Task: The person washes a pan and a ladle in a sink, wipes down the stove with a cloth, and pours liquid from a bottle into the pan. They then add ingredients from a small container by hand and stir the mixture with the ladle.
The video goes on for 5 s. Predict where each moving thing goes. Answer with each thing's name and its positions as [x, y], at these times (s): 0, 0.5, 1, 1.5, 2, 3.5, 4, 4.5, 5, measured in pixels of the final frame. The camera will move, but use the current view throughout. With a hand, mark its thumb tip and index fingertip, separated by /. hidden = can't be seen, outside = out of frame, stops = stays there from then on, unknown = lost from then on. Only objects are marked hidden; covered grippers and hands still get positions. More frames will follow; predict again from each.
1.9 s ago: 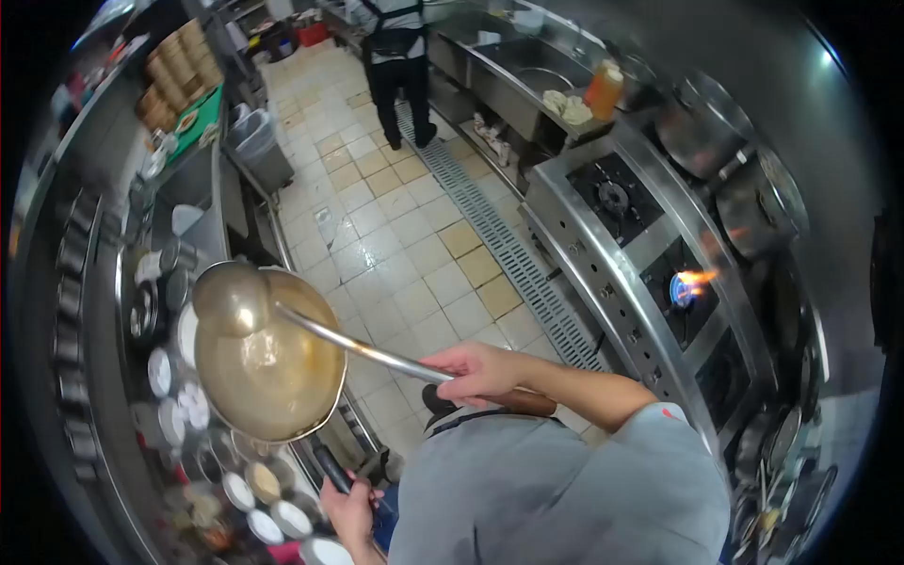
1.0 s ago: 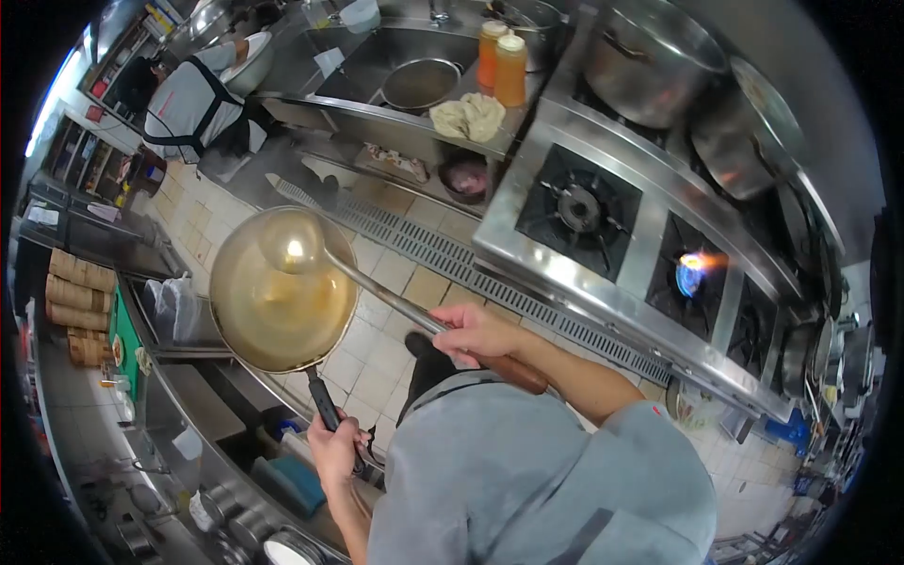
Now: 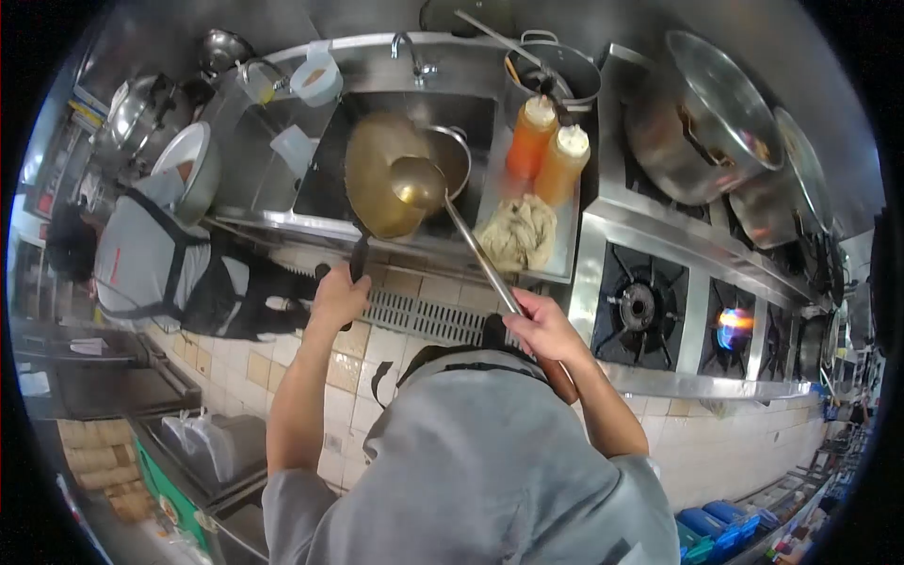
frying pan with black handle: [387, 175] [400, 150] [424, 164] stops
steel ladle with wooden handle: [477, 254] [451, 197] [442, 185] [430, 179] [416, 143] [424, 152] [417, 153] [428, 165] [520, 105]
left hand: [366, 279]/[356, 278] [358, 194]/[358, 195] [367, 133]/[367, 132] [437, 65]/[441, 71] [428, 83]/[436, 85] [422, 106]/[427, 101] [424, 117]/[432, 117] [417, 98]/[427, 96] [368, 162]/[364, 160]
right hand: [507, 318]/[496, 302] [449, 215]/[450, 206] [426, 195]/[432, 192] [427, 197]/[439, 197] [398, 149]/[402, 158] [393, 173]/[405, 172] [382, 165]/[396, 163] [396, 186]/[418, 174] [441, 106]/[480, 96]

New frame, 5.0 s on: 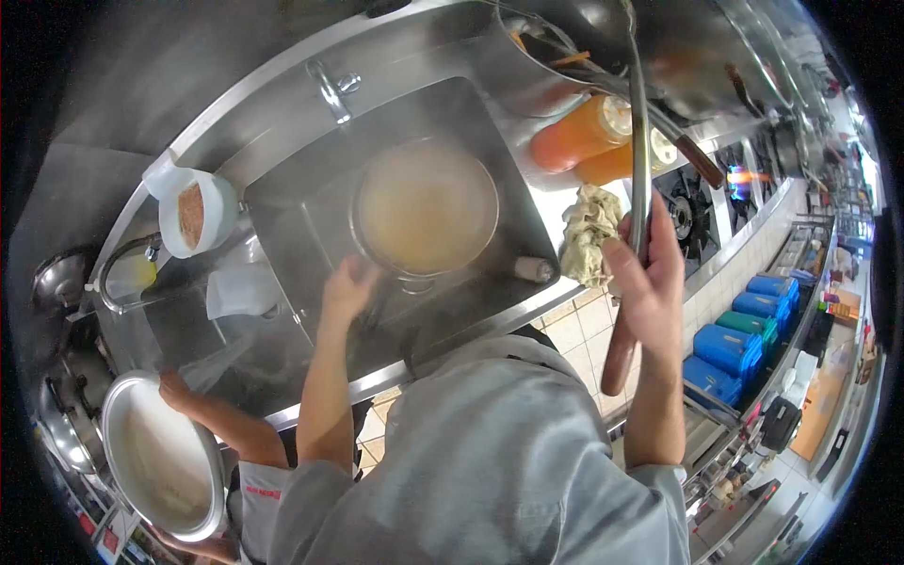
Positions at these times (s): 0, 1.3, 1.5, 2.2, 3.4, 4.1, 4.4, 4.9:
frying pan with black handle: [427, 206] [423, 213] [421, 214] [454, 196] [410, 198] [414, 195] [426, 191] [417, 197]
steel ladle with wooden handle: [640, 148] [529, 61] stops
brown scouring pad: [189, 215] [191, 201] [193, 199] [454, 199] [417, 172] [451, 224] [423, 137] [426, 161]
left hand: [376, 268]/[355, 260] [194, 202]/[184, 200] [204, 204]/[191, 195] [456, 214]/[440, 176] [410, 182]/[416, 173] [435, 225]/[442, 208] [410, 143]/[416, 134] [422, 177]/[430, 165]
right hand: [613, 243]/[636, 187] [469, 281]/[463, 287] [469, 279]/[458, 286] [504, 299]/[503, 290] [461, 303]/[461, 293] [462, 301]/[461, 289] [471, 307]/[471, 294] [468, 304]/[468, 292]

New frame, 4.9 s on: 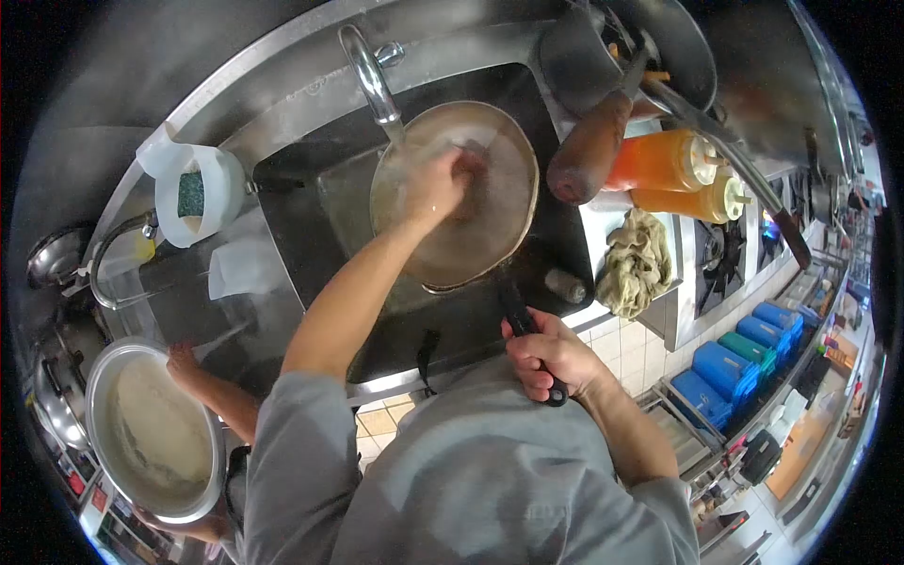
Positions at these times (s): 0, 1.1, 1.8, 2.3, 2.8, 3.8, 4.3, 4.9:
frying pan with black handle: [455, 196] [438, 182] [458, 187] [457, 210] [445, 212] [436, 181] [443, 178] [473, 175]
brown scouring pad: [472, 158] [518, 183] [479, 226] [147, 210] [172, 221] [221, 240] [221, 240] [238, 258]
left hand: [465, 178]/[475, 165] [525, 192]/[530, 173] [450, 242]/[459, 231] [146, 209]/[140, 198] [154, 202]/[161, 204] [408, 123]/[416, 110] [244, 233]/[241, 233] [254, 202]/[252, 202]
right hand: [510, 351]/[510, 334] [511, 352]/[513, 339] [545, 354]/[544, 338] [573, 326]/[578, 306] [565, 319]/[569, 286] [510, 327]/[507, 313] [520, 313]/[519, 299] [538, 303]/[542, 294]

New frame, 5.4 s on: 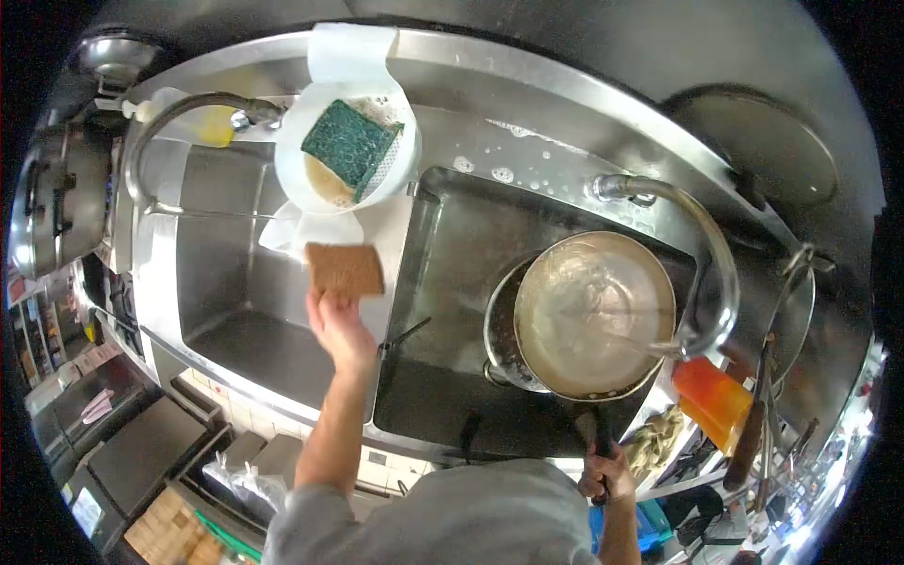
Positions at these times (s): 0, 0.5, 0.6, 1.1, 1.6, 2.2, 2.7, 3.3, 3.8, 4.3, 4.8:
frying pan with black handle: [595, 316] [601, 349] [612, 356] [658, 428] [668, 474] [673, 452] [662, 421] [677, 419] [667, 422] [675, 464] [675, 517]
brown scouring pad: [345, 270] [315, 129] [325, 145] stops
chrome faucet handle: [643, 195] [643, 195] [643, 195] [643, 195] [643, 195] [643, 195] [643, 195] [643, 195] [643, 195] [611, 165] [621, 168]
left hand: [329, 293]/[321, 277] [256, 125]/[240, 93] [345, 161]/[328, 97] [657, 342]/[670, 306] [610, 330]/[640, 285] [586, 280]/[608, 246] [598, 346]/[607, 307] [650, 352]/[650, 330] [639, 332]/[635, 323] [608, 150]/[620, 159] [634, 161]/[632, 177]
right hand: [592, 459]/[593, 451] [588, 483]/[588, 472] [590, 487]/[591, 476] [593, 520]/[590, 508] [564, 528]/[565, 515] [572, 525]/[571, 508] [582, 519]/[582, 505] [595, 526]/[599, 516] [589, 531]/[593, 517] [590, 551]/[590, 541] outside/[593, 562]

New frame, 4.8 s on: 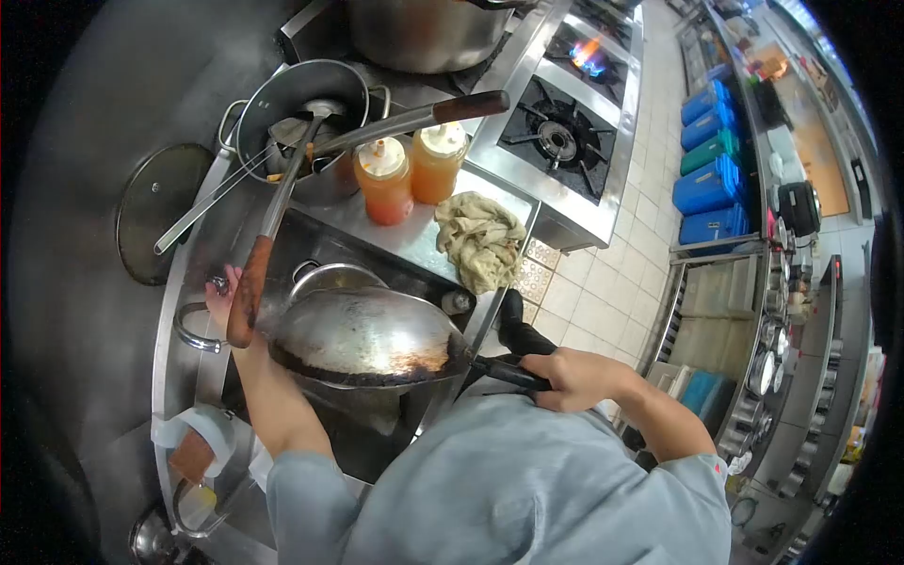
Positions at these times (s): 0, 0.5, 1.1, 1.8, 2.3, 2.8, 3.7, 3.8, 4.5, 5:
frying pan with black handle: [370, 338] [507, 259] [657, 159] [639, 57] [603, 38] [604, 48] stops
crumpled beige cloth: [480, 240] [480, 240] [480, 240] [480, 240] [480, 240] [480, 240] [473, 207] [486, 214] [544, 202] [528, 81]
left hand: [208, 283]/[228, 270] [261, 321]/[252, 325] [377, 416]/[366, 421] [436, 449]/[424, 457] [589, 425]/[583, 432] [547, 326]/[525, 334] [502, 196]/[485, 180] [514, 210]/[502, 193] [575, 196]/[568, 179] [558, 72]/[547, 60]
right hand: [540, 398]/[535, 382] [633, 360]/[624, 353] [697, 268]/[693, 261] [677, 122]/[674, 117] [635, 78]/[633, 78] [639, 96]/[639, 98] [658, 146]/[651, 155] [654, 147]/[649, 155] [668, 196]/[666, 206] [657, 213]/[658, 221]

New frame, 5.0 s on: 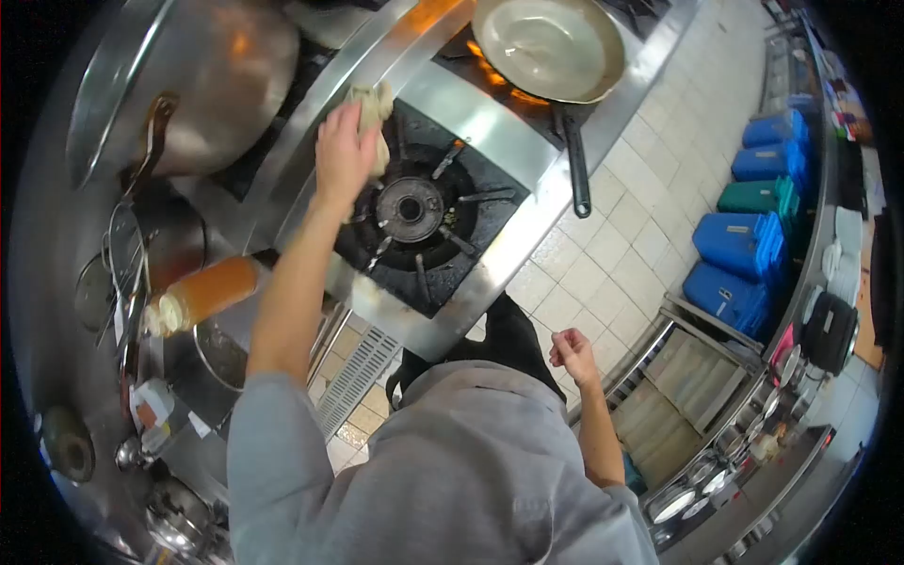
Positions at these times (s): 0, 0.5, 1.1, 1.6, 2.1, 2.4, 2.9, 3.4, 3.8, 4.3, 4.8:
crumpled beige cloth: [366, 124] [512, 166] [268, 314] [282, 347] stops
squeeze bottle of yellow oil: [212, 291] [212, 291] [212, 291] [201, 286] [223, 319] [300, 330] [327, 353] [336, 335] [336, 350] [392, 303] [466, 207]
white nozzle bottle cap: [169, 311] [169, 311] [169, 311] [169, 311] [162, 372] [192, 403] hidden outside [220, 564] outside [198, 474]
left hand: [375, 124]/[360, 102] [542, 190]/[551, 181] [270, 346]/[246, 335] [194, 289]/[172, 324] [202, 369]/[165, 350] [244, 482]/[182, 423] outside [219, 444]/[188, 432] outside/[206, 491] outside/[229, 532] [153, 471]/[194, 347]
right hand: [556, 333]/[557, 340] [566, 356]/[566, 363] [512, 301]/[523, 305] [440, 334]/[454, 334] [349, 335]/[343, 297] [363, 323]/[292, 310] [464, 352]/[379, 297] [459, 395]/[421, 291] [492, 437]/[435, 304] [514, 382]/[441, 280] [591, 290]/[526, 211]

